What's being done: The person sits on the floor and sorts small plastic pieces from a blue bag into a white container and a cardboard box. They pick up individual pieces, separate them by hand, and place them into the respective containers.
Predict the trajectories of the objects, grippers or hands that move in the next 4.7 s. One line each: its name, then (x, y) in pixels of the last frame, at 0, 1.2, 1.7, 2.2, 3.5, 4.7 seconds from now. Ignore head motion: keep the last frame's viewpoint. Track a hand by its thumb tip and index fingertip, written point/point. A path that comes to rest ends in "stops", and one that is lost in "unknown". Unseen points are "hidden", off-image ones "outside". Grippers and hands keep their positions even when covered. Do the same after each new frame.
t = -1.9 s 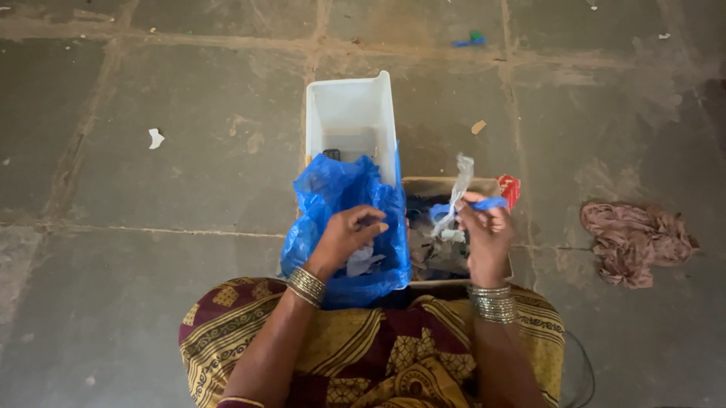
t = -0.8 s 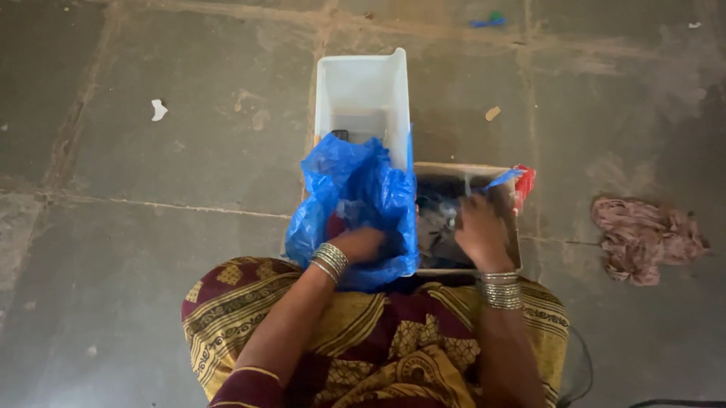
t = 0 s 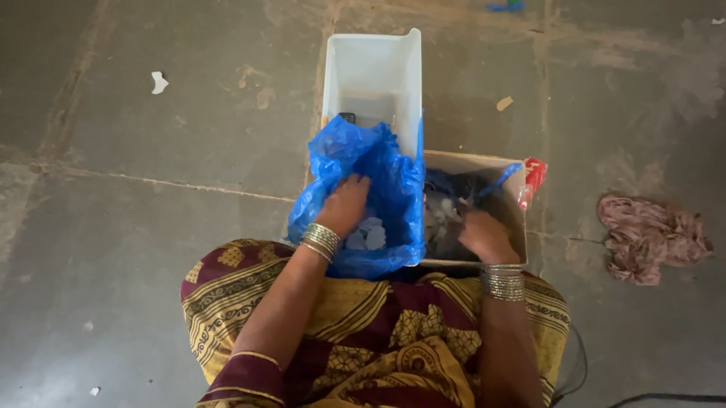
white scalloped plastic piece: hidden (401, 194) (438, 207) (472, 210) stops
jagged white plastic scrap: hidden hidden hidden hidden (418, 229) (468, 184)
left hand: (368, 210)/(368, 188) (386, 202)/(394, 195) (391, 193)/(399, 187) (364, 208)/(366, 202) (413, 217)/(428, 194) (382, 203)/(375, 204)
right hand: (460, 225)/(462, 210) (447, 201)/(447, 184) (446, 198)/(447, 189) (481, 197)/(474, 186) (444, 204)/(444, 195) (499, 185)/(496, 182)

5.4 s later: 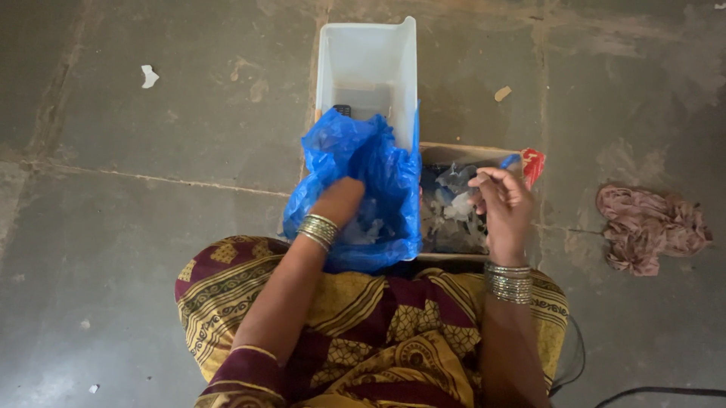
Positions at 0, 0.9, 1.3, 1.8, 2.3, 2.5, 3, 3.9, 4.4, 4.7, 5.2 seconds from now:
red plastic piece: hidden (431, 181) (485, 190) (440, 198) stops
clear plastic film piece: hidden hidden hidden hidden hidden hidden (394, 168) (485, 174) (485, 178) hidden hidden
left hand: (362, 198)/(357, 195) (379, 178)/(378, 172) (357, 201)/(359, 202) (360, 205)/(363, 203) (373, 213)/(374, 214) (370, 208)/(372, 210) (381, 180)/(389, 171) (367, 209)/(369, 205) (367, 214)/(369, 212) (364, 202)/(367, 201) (366, 210)/(367, 210)
right hand: (481, 177)/(479, 171) (453, 189)/(457, 176) (517, 172)/(519, 166) (495, 176)/(501, 167) (482, 178)/(485, 168) (479, 180)/(481, 169) (440, 193)/(443, 174) (476, 189)/(487, 164) (483, 192)/(488, 171) (474, 196)/(481, 176) (464, 195)/(471, 176)

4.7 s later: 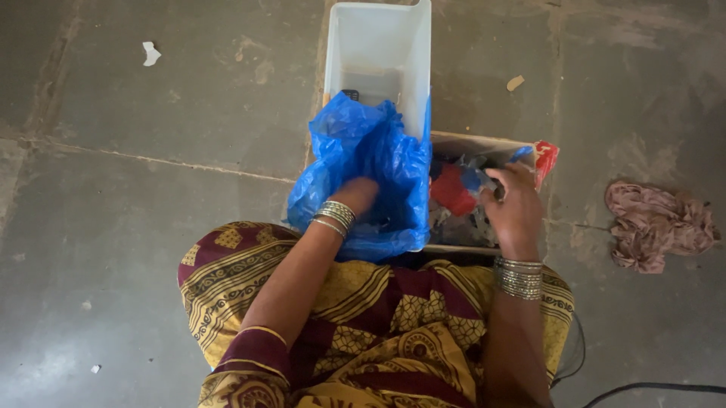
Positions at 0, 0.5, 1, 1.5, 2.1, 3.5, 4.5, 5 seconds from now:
broad white plastic piece: hidden hidden hidden (396, 184) (464, 177) (463, 197) stops
small translucent plastic shred: hidden hidden hidden hidden hidden hidden (404, 191) (460, 150)
thin translucent white strip: hidden hidden hidden hidden hidden (379, 188) (388, 217) (381, 212)
twisted white plastic scrap: hidden hidden hidden hidden hidden hidden (387, 200) (382, 179)
left hand: (370, 194)/(373, 193) (372, 202)/(373, 202) (377, 196)/(377, 197) (391, 183)/(400, 159) (371, 181)/(375, 179) (389, 164)/(391, 161) (394, 178)/(390, 175) (384, 159)/(380, 159)
right hand: (484, 190)/(492, 169) (473, 188)/(481, 169) (468, 186)/(475, 169) (430, 190)/(428, 174) (476, 178)/(481, 167) (399, 224)/(390, 219) (404, 221)/(415, 201) (465, 157)/(466, 150)

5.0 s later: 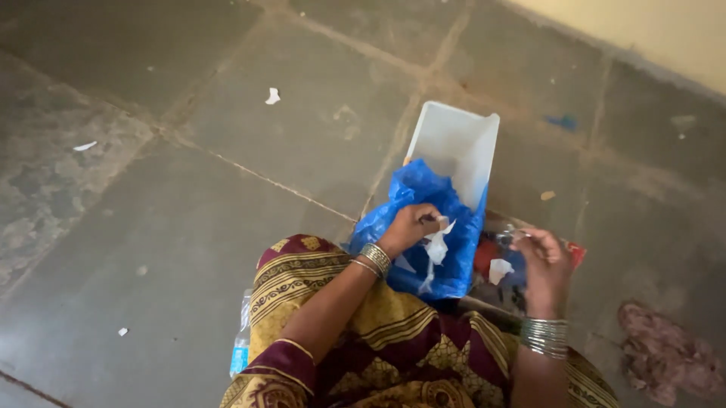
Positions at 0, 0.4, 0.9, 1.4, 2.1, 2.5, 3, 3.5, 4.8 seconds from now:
thin translucent white strip: (430, 270) (435, 271) (439, 255) (476, 227) hidden hidden hidden hidden hidden
twisted white plastic scrap: (438, 241) (444, 238) (443, 226) (434, 227) (442, 240) (449, 247) (463, 248) (516, 266) (517, 282)
left hand: (445, 225)/(441, 224) (447, 222)/(444, 222) (443, 220)/(444, 220) (440, 216)/(441, 218) (438, 208)/(438, 232) (439, 208)/(437, 231) (447, 217)/(440, 231) (447, 216)/(438, 234) (443, 226)/(436, 229)
right hand: (518, 241)/(520, 235) (476, 246)/(484, 234) (436, 256)/(450, 244) (506, 257)/(509, 245) (457, 263)/(459, 256) (458, 264)/(458, 256) (474, 262)/(473, 246) (526, 272)/(529, 258) (486, 302)/(486, 298)

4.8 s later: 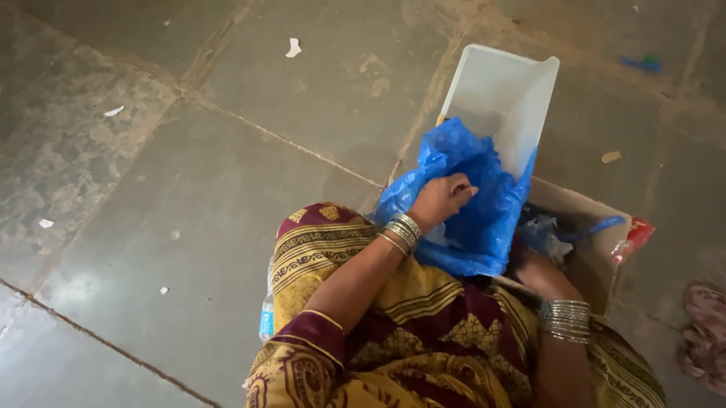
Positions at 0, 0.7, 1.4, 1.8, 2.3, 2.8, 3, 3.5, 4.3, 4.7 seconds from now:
flat white triangular piece: hidden hidden hidden hidden hidden (457, 227) (472, 217) (481, 216) (481, 225) (530, 216)
left hand: (476, 192)/(467, 194) (458, 213)/(470, 192) (480, 189)/(494, 158) (484, 199)/(497, 165) (479, 210)/(492, 171) (456, 213)/(457, 209) (459, 205)/(469, 197) (466, 206)/(475, 195) (475, 207)/(481, 207) (471, 200)/(475, 201)
right hand: (519, 267)/(519, 263) (520, 261)/(521, 254) (513, 262)/(512, 255) (512, 259)/(510, 254) (513, 255)/(506, 252) (511, 259)/(511, 251) (514, 256)/(515, 244) (522, 224)/(523, 211) (494, 225)/(498, 209) (549, 222)/(557, 211)

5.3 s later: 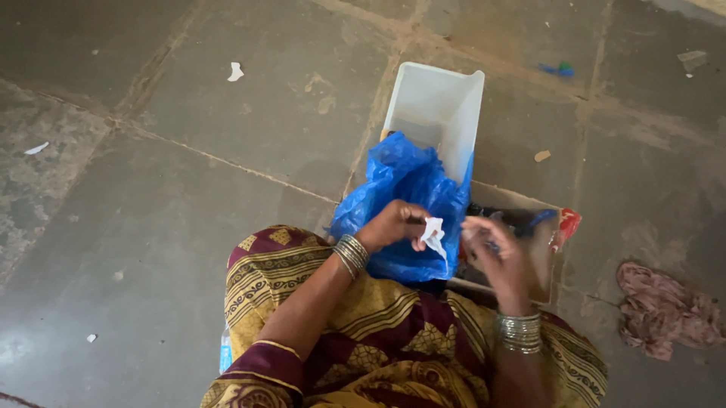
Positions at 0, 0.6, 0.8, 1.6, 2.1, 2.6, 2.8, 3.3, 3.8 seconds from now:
flat white triangular piece: (492, 242) (505, 266) (510, 274) stops
white plastic scrap with thin tail: (433, 235) (484, 237) (489, 248) hidden hidden hidden hidden hidden hidden
left hand: (430, 230)/(435, 229) (427, 231)/(432, 228) (417, 210)/(421, 207) (380, 168)/(375, 154) (375, 168)/(367, 156) (369, 147)/(365, 144) (366, 154)/(359, 155) (349, 165)/(349, 164) (389, 177)/(368, 157)
right hand: (467, 237)/(468, 220) (501, 234)/(504, 220) (509, 244)/(511, 230) (449, 246)/(435, 237) (467, 234)/(460, 224) (449, 242)/(447, 220) stops

